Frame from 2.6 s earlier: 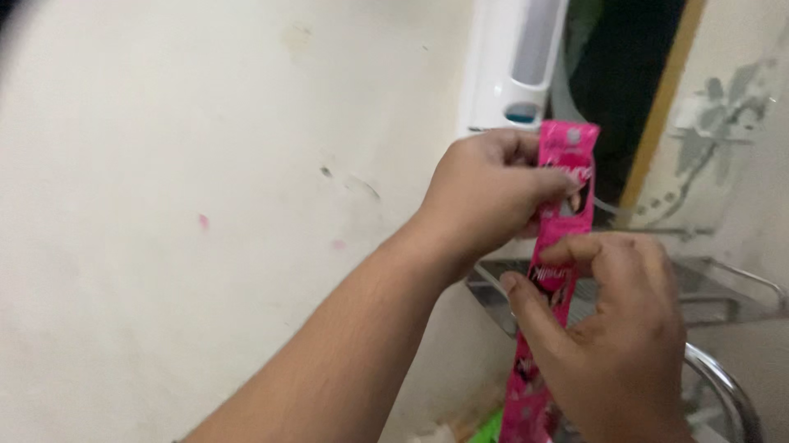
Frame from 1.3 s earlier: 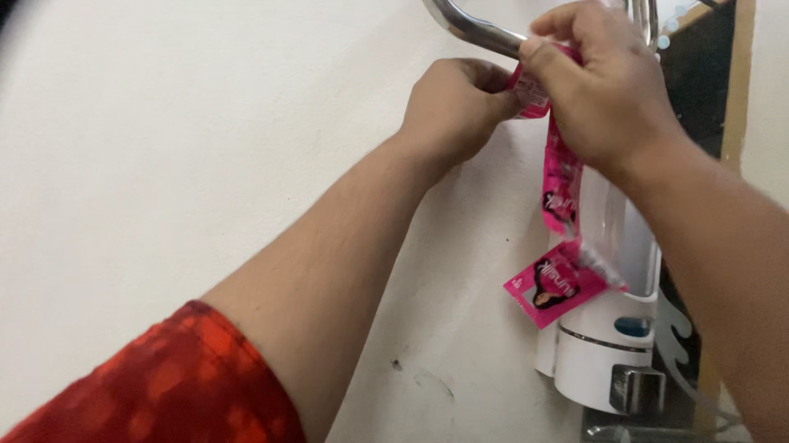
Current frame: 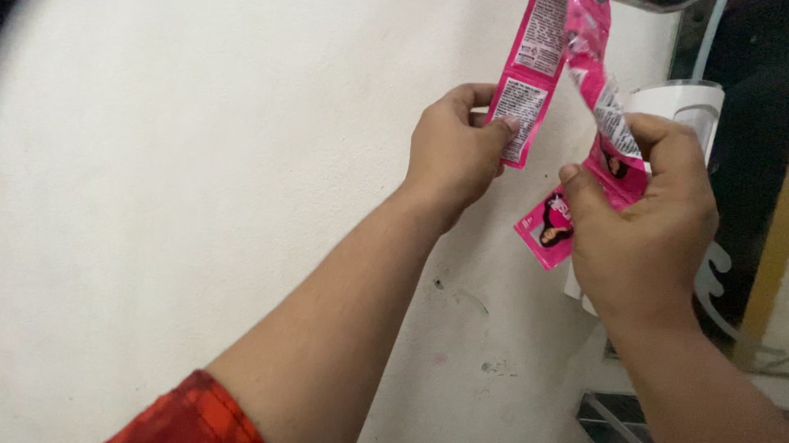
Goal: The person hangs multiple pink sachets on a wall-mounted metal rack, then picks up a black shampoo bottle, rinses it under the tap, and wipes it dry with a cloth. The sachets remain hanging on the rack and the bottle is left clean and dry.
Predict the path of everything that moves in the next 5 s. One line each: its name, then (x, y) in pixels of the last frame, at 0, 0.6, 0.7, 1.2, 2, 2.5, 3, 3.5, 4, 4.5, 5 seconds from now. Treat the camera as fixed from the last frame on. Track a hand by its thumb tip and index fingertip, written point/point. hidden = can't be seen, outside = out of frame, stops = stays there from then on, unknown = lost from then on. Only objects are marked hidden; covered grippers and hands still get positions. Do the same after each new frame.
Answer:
pink sachet strip: (589, 74) (546, 114) (540, 117) (537, 149) (552, 126) (541, 113) (526, 127) (540, 126) (531, 123) (515, 112) (515, 105)
left hand: (515, 121)/(504, 98) (503, 134)/(502, 118) (504, 130)/(516, 115) (500, 139)/(515, 121) (500, 148)/(506, 134) (491, 200)/(495, 189) (500, 206)/(479, 176) (509, 225)/(503, 185) (518, 211)/(504, 230) (522, 51)/(515, 62) (520, 64)/(510, 75)
right hand: (568, 164)/(615, 124) (573, 221)/(567, 191) (562, 238)/(575, 183) (526, 239)/(550, 226) (547, 199)/(543, 202) (542, 180)/(535, 182) (532, 206)/(520, 209) (532, 207)/(540, 221) (537, 213)/(536, 215) (514, 195)/(517, 203) (503, 201)/(504, 207)

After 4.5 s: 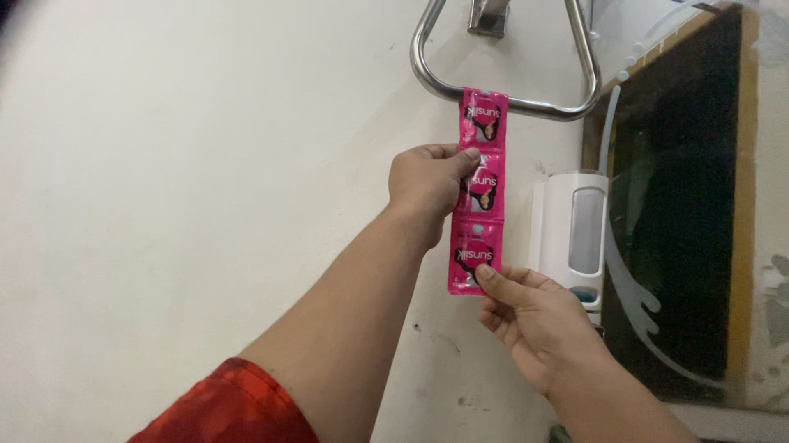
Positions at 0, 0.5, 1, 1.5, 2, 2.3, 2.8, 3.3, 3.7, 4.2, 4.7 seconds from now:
pink sachet strip: (481, 192) (479, 187) (475, 188) (394, 161) stops
left hand: (478, 149)/(476, 155) (475, 161)/(470, 166) (444, 188)/(456, 219) (427, 319)/(469, 335) outside outside outside outside outside outside outside/(731, 440)
right hand: (480, 265)/(485, 271) (471, 271)/(474, 275) (500, 278)/(495, 285) (553, 356)/(535, 366) outside outside outside outside outside outside outside

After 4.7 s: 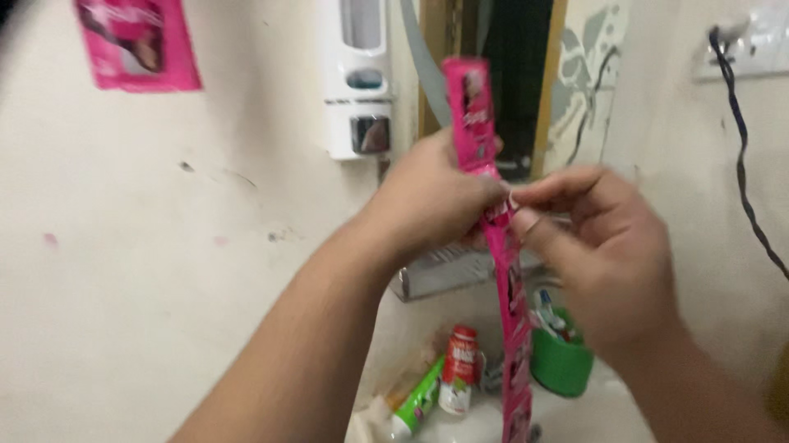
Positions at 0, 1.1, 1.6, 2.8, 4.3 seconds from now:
pink sachet strip: (501, 244) outside outside outside outside
left hand: (501, 183)/(497, 162) outside outside (242, 53)/(271, 47) (138, 255)/(148, 223)
right hand: (525, 217)/(528, 197) outside outside outside (289, 47)/(295, 93)

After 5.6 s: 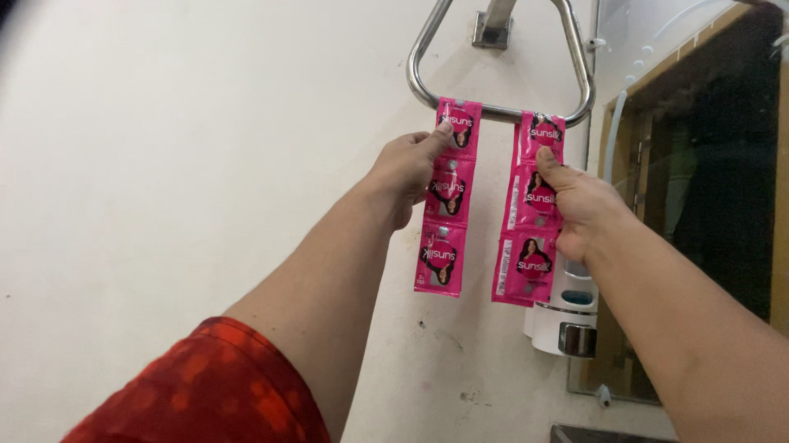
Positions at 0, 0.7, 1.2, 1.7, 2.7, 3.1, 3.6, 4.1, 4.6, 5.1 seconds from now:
pink sachet strip: (448, 194) (448, 185) (451, 193) (451, 205) (438, 299) hidden hidden hidden hidden hidden
pink sachet strip: (534, 207) (562, 202) (556, 209) (548, 223) (525, 313) hidden hidden hidden hidden hidden
left hand: (450, 125)/(454, 147) (451, 132)/(463, 152) (464, 220)/(462, 226) (460, 289)/(454, 295) outside outside outside outside outside outside
right hand: (543, 148)/(526, 167) (559, 137)/(560, 157) (548, 223)/(543, 249) (552, 281)/(536, 300) outside outside outside outside outside outside

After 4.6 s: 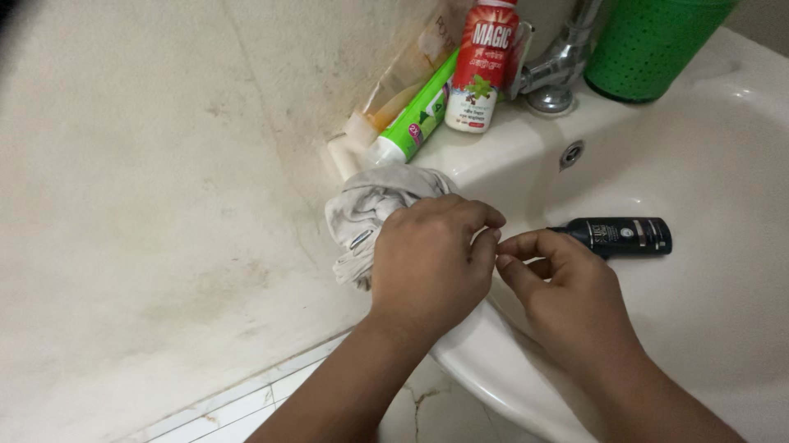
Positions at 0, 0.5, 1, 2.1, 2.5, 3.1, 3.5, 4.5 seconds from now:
black shampoo bottle: (614, 236) (614, 236) (614, 236) (614, 236) (604, 237) (726, 180) (743, 183) outside
chrome tap handle: (528, 68) (528, 68) (528, 68) (556, 48) (560, 35) (596, 41) stops
left hand: (489, 237)/(495, 229) (494, 234)/(495, 228) (495, 247)/(490, 229) (539, 56)/(542, 39) (545, 50)/(548, 37) (778, 53)/(743, 35) outside outside
right hand: (499, 255)/(501, 263) (504, 258)/(504, 261) (509, 271)/(507, 272) (547, 264)/(542, 257) (626, 249)/(606, 209) (700, 168)/(702, 148) (766, 143)/(730, 150) outside/(781, 133)

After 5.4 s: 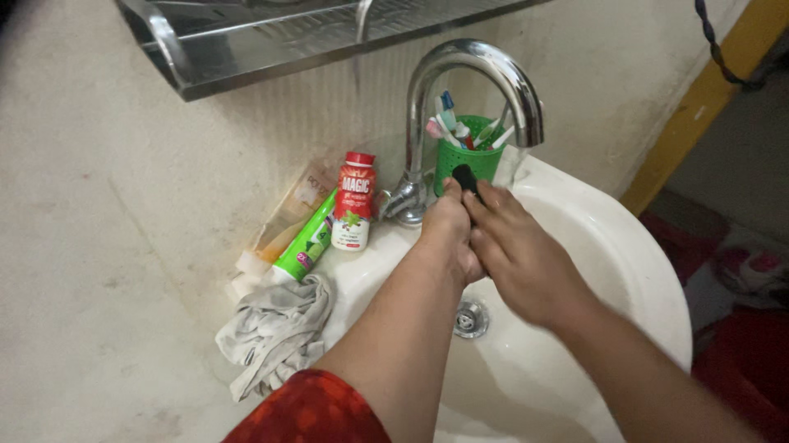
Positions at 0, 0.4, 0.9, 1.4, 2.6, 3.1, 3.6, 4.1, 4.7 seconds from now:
black shampoo bottle: (471, 209) (539, 226) (521, 255) (500, 198) (488, 230) (481, 237) (427, 256) (362, 250) (365, 263)
left hand: (458, 179)/(500, 190) (555, 214)/(526, 169) (534, 167)/(537, 173) (485, 179)/(485, 207) (478, 202)/(481, 246) (489, 213)/(495, 229) (440, 244)/(426, 244) (386, 236)/(371, 242) (392, 253)/(372, 240)
right hand: (480, 233)/(472, 191) (565, 212)/(524, 229) (547, 228)/(524, 276) (516, 228)/(527, 199) (486, 202)/(519, 166) (481, 156)/(471, 168) (403, 187)/(402, 184) (412, 210)/(413, 209) (411, 199)/(407, 186)

